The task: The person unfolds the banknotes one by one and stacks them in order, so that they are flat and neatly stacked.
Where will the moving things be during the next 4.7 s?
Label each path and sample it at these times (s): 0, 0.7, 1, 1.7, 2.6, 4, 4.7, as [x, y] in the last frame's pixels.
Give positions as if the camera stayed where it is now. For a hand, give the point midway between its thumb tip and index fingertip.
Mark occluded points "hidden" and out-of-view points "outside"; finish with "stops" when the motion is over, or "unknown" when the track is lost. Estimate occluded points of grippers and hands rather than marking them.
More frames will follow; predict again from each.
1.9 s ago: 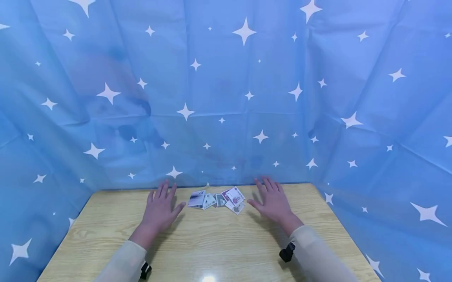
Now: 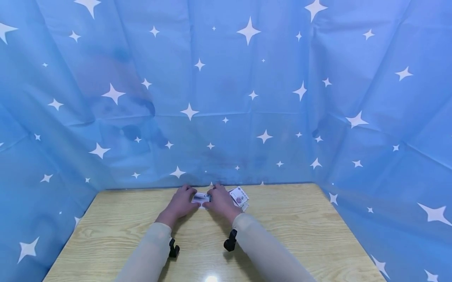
blue 10-yuan banknote: [201, 199] [201, 200] [201, 199] [212, 205] [221, 216] [225, 224] [225, 220]
left hand: [203, 198] [203, 196] [202, 196] [214, 209] [222, 218] [228, 218] [229, 222]
right hand: [210, 199] [209, 196] [209, 195] [220, 198] [232, 210] [235, 215] [237, 212]

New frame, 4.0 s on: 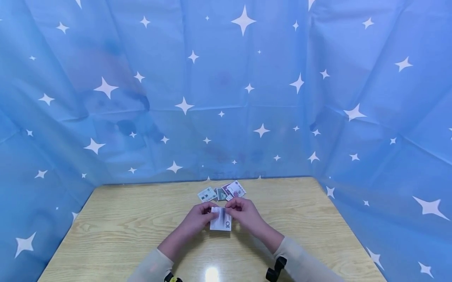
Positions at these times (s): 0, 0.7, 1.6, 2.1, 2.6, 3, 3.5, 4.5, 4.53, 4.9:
left hand: [225, 213] [226, 217] [220, 208] [221, 210] [222, 208] [223, 208] [223, 208] [219, 206] stops

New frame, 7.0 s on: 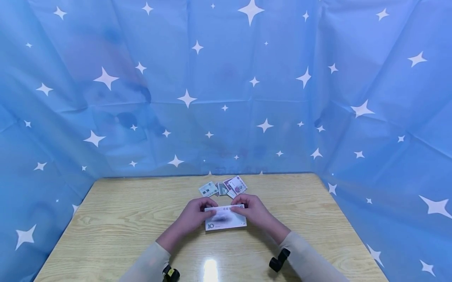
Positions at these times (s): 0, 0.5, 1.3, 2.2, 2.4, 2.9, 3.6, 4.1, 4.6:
left hand: [223, 210] [221, 211] [219, 212] [218, 212] [219, 212] [221, 208] [237, 181] [244, 182] [244, 184]
right hand: [236, 207] [235, 209] [234, 210] [235, 210] [235, 210] [240, 204] [248, 189] stops

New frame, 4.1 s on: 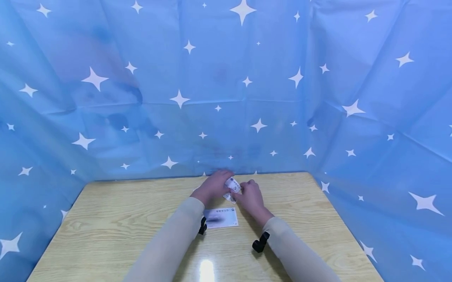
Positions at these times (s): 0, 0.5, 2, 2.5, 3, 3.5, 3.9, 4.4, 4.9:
purple 5-yuan banknote: [233, 186] [234, 188] [232, 185] [232, 188] [230, 189] [224, 197] [221, 202] [220, 208] [220, 211]
left hand: [238, 182] [238, 184] [237, 181] [235, 182] [233, 183] [227, 190] [223, 195] [222, 202] [221, 204]
right hand: [240, 192] [241, 190] [244, 184] [244, 184] [242, 186] [237, 192] [234, 196] [232, 202] [232, 204]

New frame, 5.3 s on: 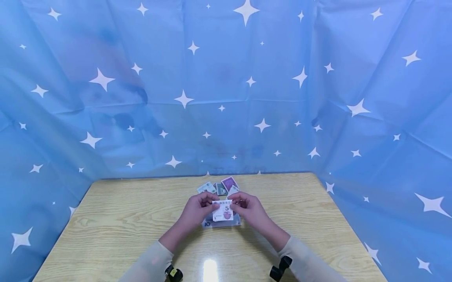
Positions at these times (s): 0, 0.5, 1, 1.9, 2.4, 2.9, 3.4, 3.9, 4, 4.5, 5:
left hand: [224, 203] [223, 203] [223, 204] [222, 204] [221, 204] [217, 205] [215, 205] [216, 208] stops

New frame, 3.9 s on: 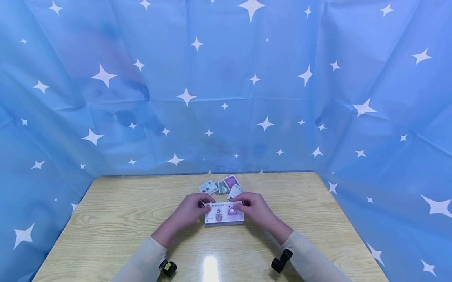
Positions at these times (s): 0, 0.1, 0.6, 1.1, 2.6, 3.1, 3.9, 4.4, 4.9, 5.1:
left hand: [218, 206] [218, 207] [218, 208] [217, 210] [214, 208] [208, 200] [210, 188] stops
right hand: [238, 205] [238, 205] [237, 207] [236, 209] [238, 206] [232, 201] [215, 185] stops

